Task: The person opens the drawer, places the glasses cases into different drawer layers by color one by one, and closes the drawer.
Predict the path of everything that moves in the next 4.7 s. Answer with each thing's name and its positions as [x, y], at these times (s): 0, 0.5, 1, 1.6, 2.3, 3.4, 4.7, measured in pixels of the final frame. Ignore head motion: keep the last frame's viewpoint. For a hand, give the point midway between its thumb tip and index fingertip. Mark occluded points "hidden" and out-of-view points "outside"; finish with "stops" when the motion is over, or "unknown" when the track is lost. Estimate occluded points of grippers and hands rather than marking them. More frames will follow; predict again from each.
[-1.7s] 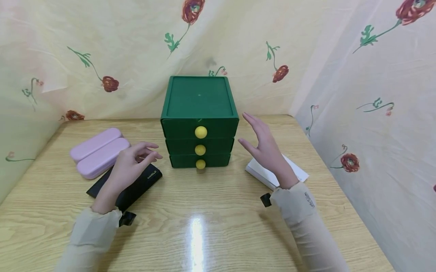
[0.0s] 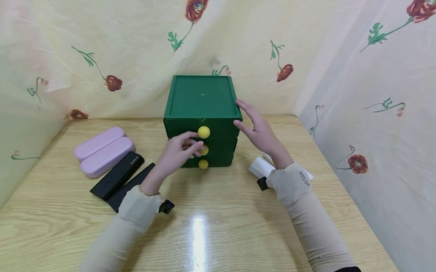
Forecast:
green drawer with yellow knob: [204, 128] [204, 128] [203, 128] [203, 129] [203, 134] [203, 145] [203, 169]
left hand: [210, 139] [213, 138] [215, 134] [214, 135] [214, 140] [215, 153] [215, 181]

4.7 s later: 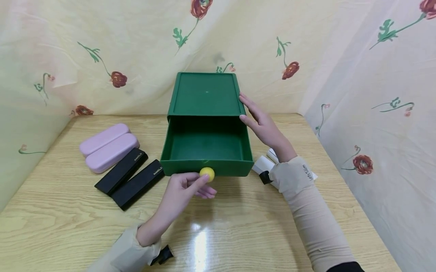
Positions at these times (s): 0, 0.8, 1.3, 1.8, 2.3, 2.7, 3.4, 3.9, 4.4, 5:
green drawer with yellow knob: [207, 167] [206, 173] [207, 175] stops
left hand: [218, 179] [217, 186] [219, 189] [206, 188] [182, 185] [166, 180] [159, 173] [160, 177] stops

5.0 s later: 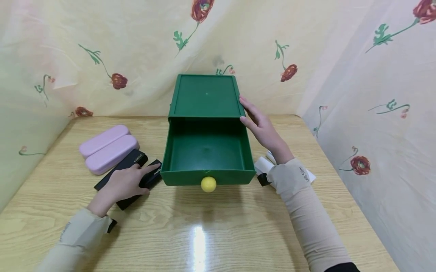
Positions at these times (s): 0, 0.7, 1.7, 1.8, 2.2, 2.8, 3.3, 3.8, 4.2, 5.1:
black glasses case: [141, 184] [126, 162] [127, 123] [132, 122] [153, 120] [194, 125] [209, 133] [210, 138] [211, 142] [209, 144]
left hand: [161, 178] [145, 155] [152, 120] [156, 118] [176, 119] [214, 129] [229, 139] [229, 144] stops

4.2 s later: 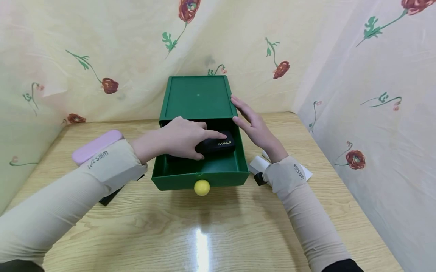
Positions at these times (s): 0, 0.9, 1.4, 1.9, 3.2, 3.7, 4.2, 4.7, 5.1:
black glasses case: [200, 145] [200, 146] [199, 146] [200, 142] [197, 135] stops
left hand: [222, 148] [220, 147] [211, 154] [210, 148] [206, 137] [197, 138] [181, 137] [165, 141] [156, 146]

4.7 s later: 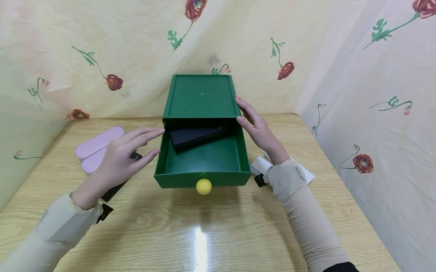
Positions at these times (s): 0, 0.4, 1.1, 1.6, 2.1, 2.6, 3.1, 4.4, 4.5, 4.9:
black glasses case: [118, 183] [118, 183] [118, 183] [118, 183] [118, 183] [117, 178] [118, 178] [111, 163] [112, 160] [112, 147]
left hand: [168, 141] [158, 146] [143, 155] [138, 162] [133, 166] [132, 169] [134, 171] [129, 157] [130, 154] [134, 141]

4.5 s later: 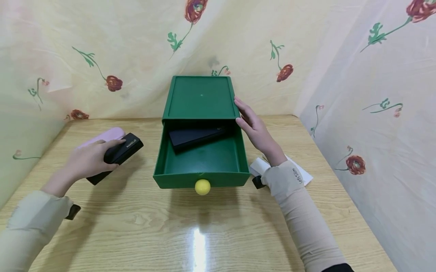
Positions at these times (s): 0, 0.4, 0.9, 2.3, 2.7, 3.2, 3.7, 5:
black glasses case: [114, 159] [117, 144] [124, 135] [171, 132] [188, 135] [195, 143] [200, 151] [200, 157]
left hand: [129, 154] [133, 141] [141, 132] [190, 132] [204, 135] [211, 146] [216, 155] [216, 161]

